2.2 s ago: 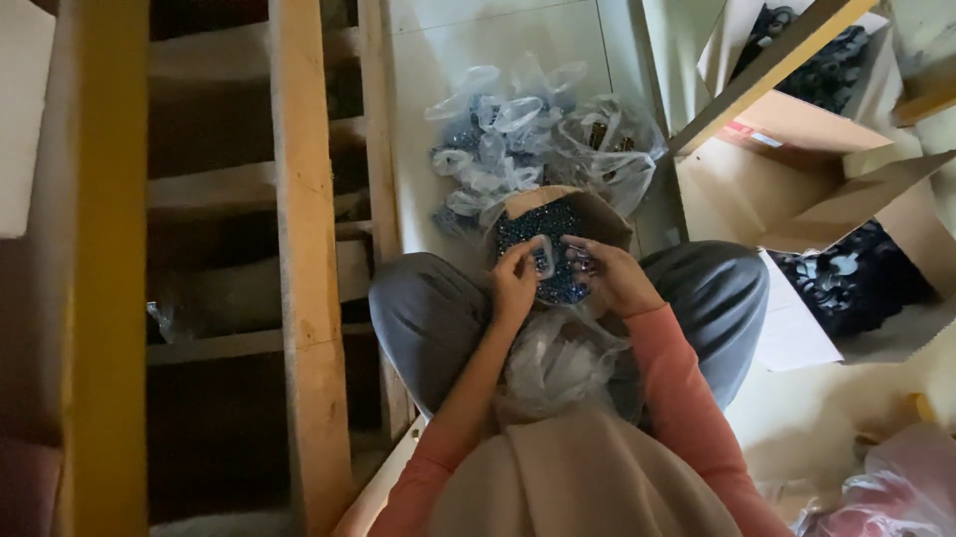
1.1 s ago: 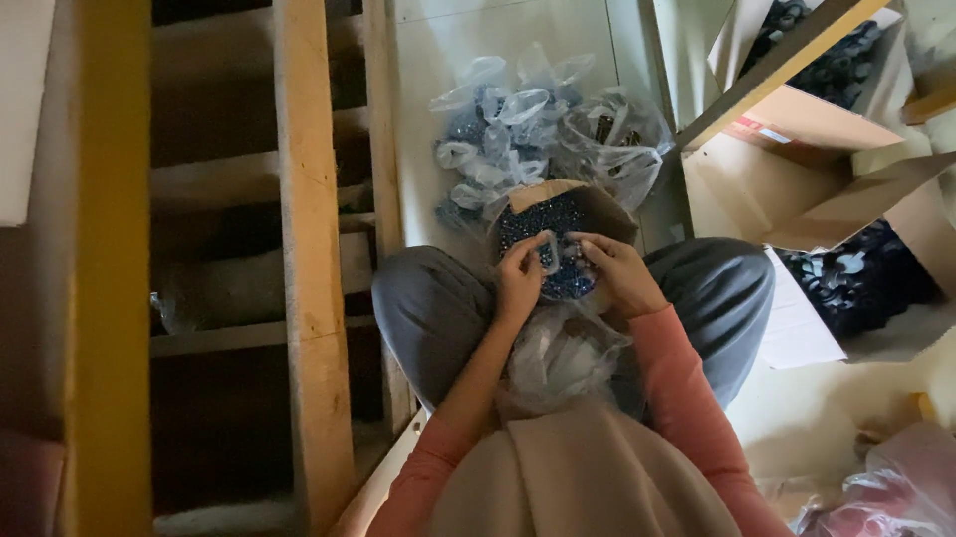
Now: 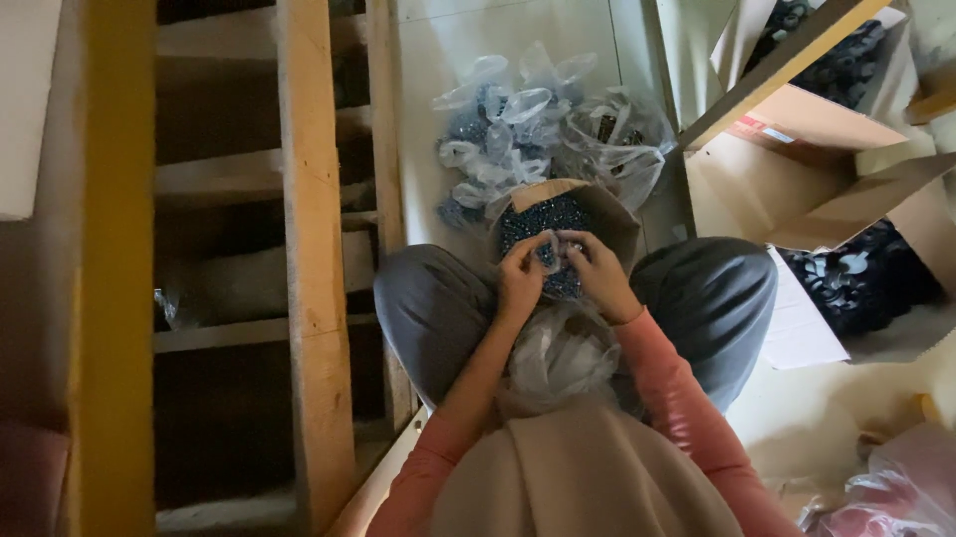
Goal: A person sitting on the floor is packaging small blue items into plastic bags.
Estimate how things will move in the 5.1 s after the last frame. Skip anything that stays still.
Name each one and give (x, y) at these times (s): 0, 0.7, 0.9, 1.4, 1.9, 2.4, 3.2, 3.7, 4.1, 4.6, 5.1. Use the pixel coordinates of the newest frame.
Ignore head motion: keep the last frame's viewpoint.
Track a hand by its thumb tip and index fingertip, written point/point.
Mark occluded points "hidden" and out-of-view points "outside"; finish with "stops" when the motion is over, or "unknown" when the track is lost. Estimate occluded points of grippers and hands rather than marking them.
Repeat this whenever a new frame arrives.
right hand: (567, 247)/(560, 231) (567, 241)/(560, 218) (586, 235)/(583, 242) (559, 240)/(564, 222) (589, 239)/(582, 226) (581, 236)/(585, 234) (575, 249)/(563, 237) (581, 236)/(580, 230) (568, 238)/(561, 224) (574, 242)/(575, 225) (591, 254)/(583, 219)

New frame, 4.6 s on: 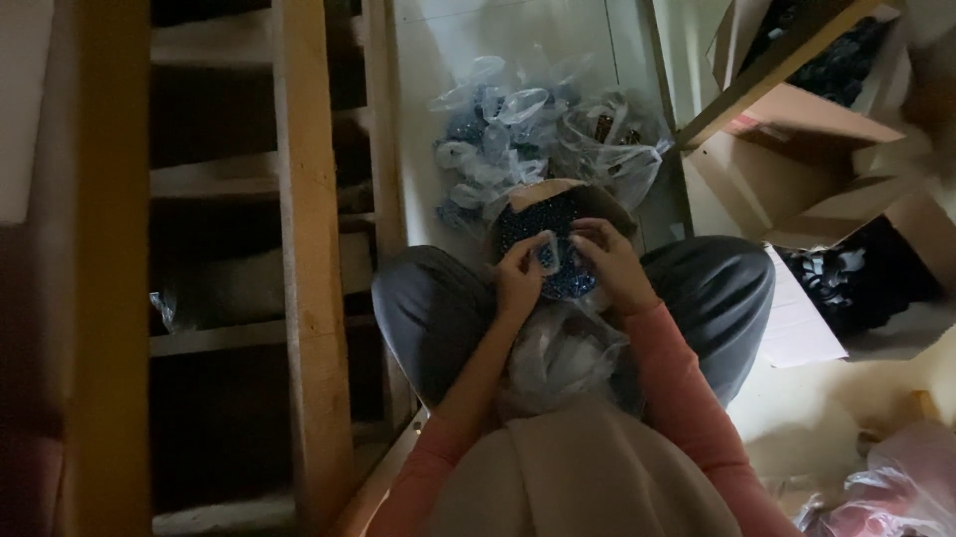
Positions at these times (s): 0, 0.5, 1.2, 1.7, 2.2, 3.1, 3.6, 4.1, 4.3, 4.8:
small clear plastic bag of blue beads: (547, 255) (547, 253) (548, 256) (540, 238) (531, 233) (537, 242) (539, 247) stops
left hand: (531, 251)/(545, 232) (531, 254)/(545, 231) (533, 252)/(546, 233) (527, 244)/(537, 218) (523, 239)/(524, 215) (524, 244)/(533, 219) (527, 246)/(537, 225) stops
right hand: (573, 241)/(574, 224) (590, 252)/(581, 218) (553, 241)/(542, 213) (564, 249)/(559, 236) (560, 284)/(558, 245) (586, 243)/(565, 245) (559, 240)/(560, 233) (553, 241)/(547, 238) (558, 238)/(546, 232) (552, 231)/(544, 230)

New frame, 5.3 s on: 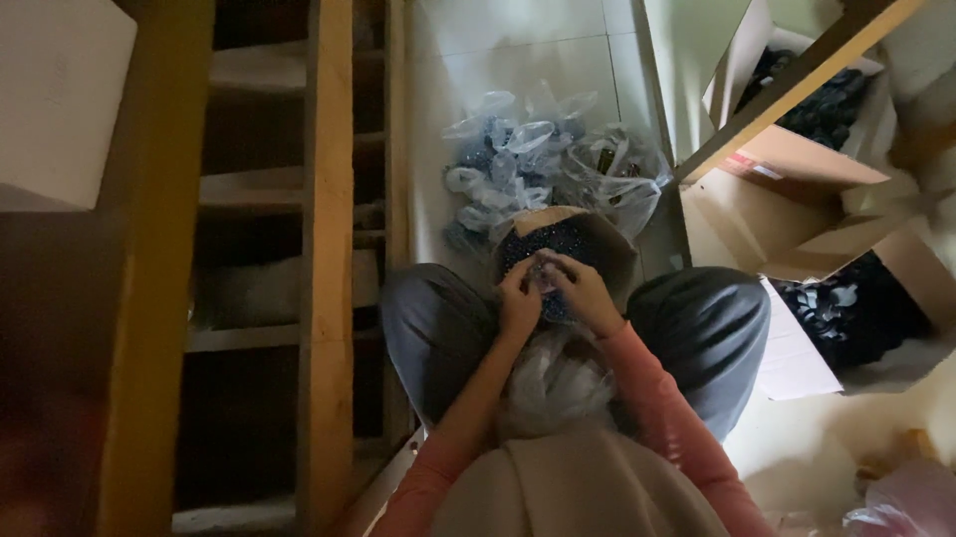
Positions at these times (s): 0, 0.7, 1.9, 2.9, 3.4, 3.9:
right hand: (538, 262)/(539, 252) (572, 256)/(563, 247) (572, 256)/(562, 260) (572, 268)/(564, 254) (546, 264)/(544, 256) (581, 255)/(575, 269)

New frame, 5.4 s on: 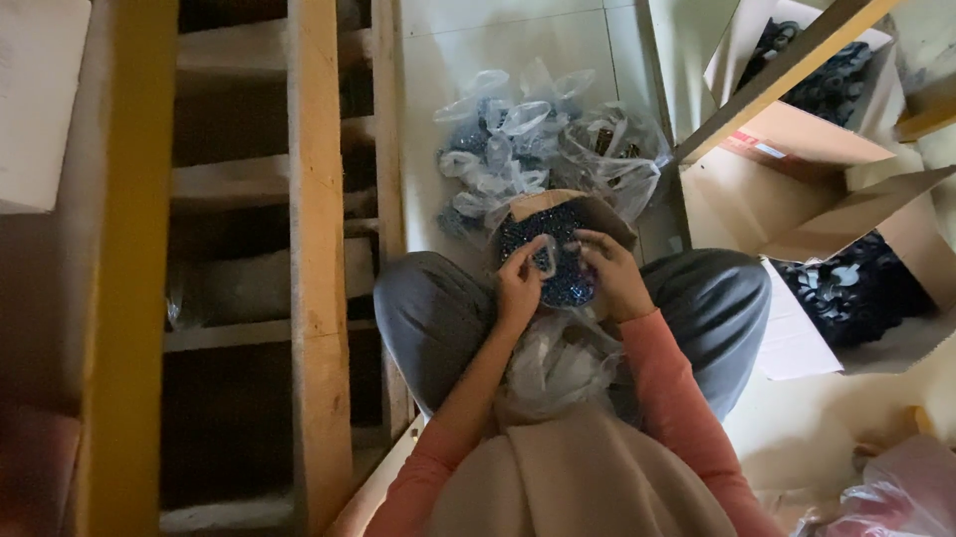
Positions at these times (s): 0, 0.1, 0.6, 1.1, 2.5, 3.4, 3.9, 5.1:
small clear plastic bag of blue beads: (545, 258) (545, 258) (545, 259) (546, 258) (545, 259) (533, 241) (533, 236) (540, 256)
left hand: (528, 259)/(541, 233) (529, 261)/(540, 235) (529, 260)/(540, 236) (529, 260)/(539, 233) (531, 261)/(543, 234) (517, 249)/(526, 222) (517, 244)/(524, 219) (528, 261)/(541, 236)
right hand: (581, 252)/(573, 233) (582, 248)/(574, 226) (563, 240)/(563, 234) (570, 242)/(563, 240) (579, 254)/(570, 220) (577, 245)/(566, 238) (533, 296)/(544, 267) (588, 255)/(578, 251)

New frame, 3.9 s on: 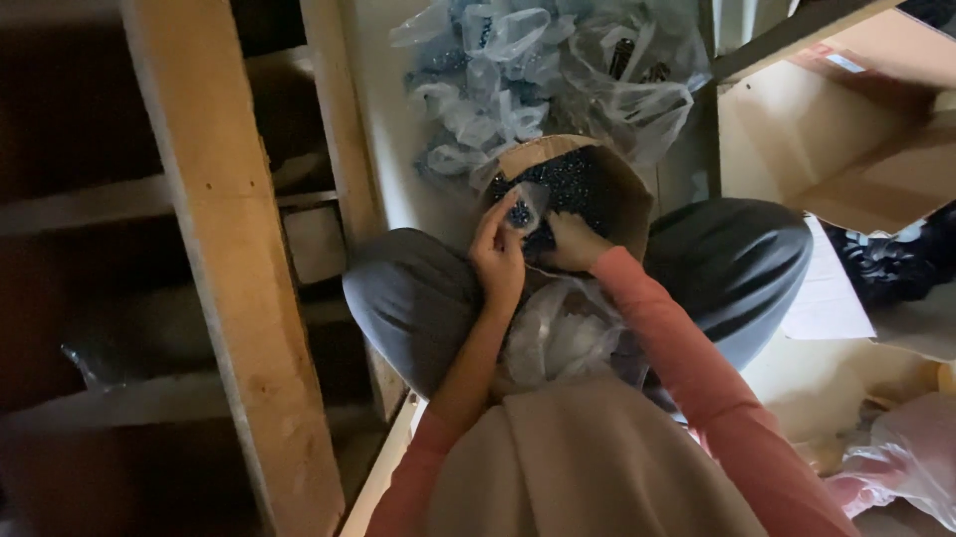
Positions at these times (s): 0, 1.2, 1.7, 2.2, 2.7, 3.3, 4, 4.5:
small clear plastic bag of blue beads: (524, 210) (533, 232) (534, 232) (535, 235) (543, 226) (537, 243) (541, 239) (545, 241)
left hand: (505, 220)/(512, 191) (519, 237)/(533, 209) (517, 235)/(532, 207) (519, 238)/(534, 209) (513, 228)/(529, 215) (521, 235)/(535, 210) stops
right hand: (528, 258)/(540, 220) (592, 220)/(579, 212) (569, 235)/(557, 213) (558, 214)/(550, 205) (562, 214)/(570, 202) (546, 235)/(533, 217) (548, 226)/(549, 210) (563, 227)/(557, 213)

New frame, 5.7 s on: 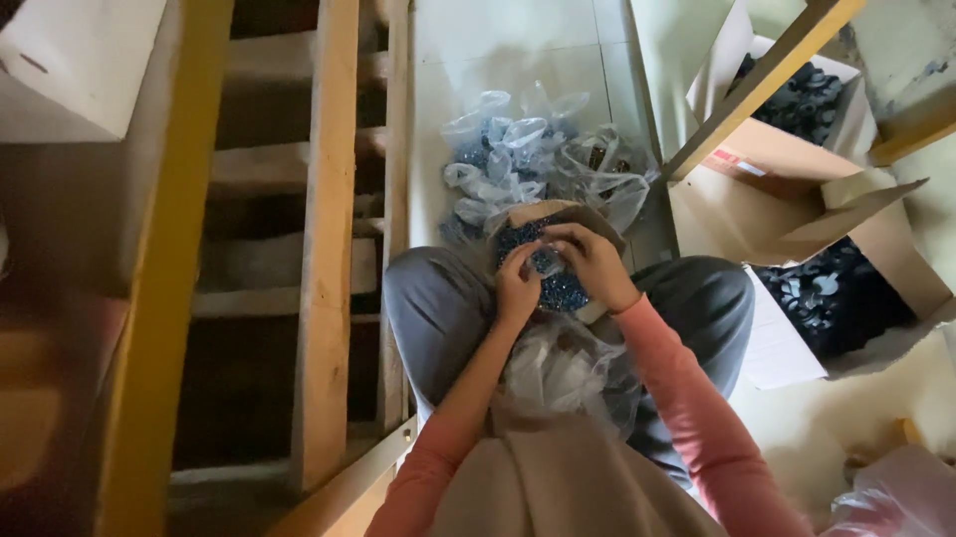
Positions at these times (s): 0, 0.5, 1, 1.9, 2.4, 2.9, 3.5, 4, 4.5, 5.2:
small clear plastic bag of blue beads: (547, 263) (540, 256) (542, 253) (550, 244) (547, 147) (500, 173) hidden hidden hidden hidden
empty clear plastic bag: hidden hidden hidden hidden hidden hidden hidden hidden (600, 378) (581, 266)
left hand: (527, 266)/(540, 240) (521, 258)/(534, 235) (523, 258)/(536, 232) (530, 233)/(537, 233) (523, 137)/(543, 118) (481, 166)/(487, 159) (571, 334)/(572, 333) (571, 385)/(571, 370) (590, 393)/(578, 380) (544, 295)/(541, 308)
right hand: (551, 242)/(544, 231) (534, 242)/(539, 228) (596, 208)/(579, 212) (568, 231)/(575, 227) (564, 132)/(566, 127) (512, 154)/(511, 150) (572, 329)/(563, 322) (590, 369)/(589, 354) (622, 369)/(628, 366) (643, 227)/(648, 216)

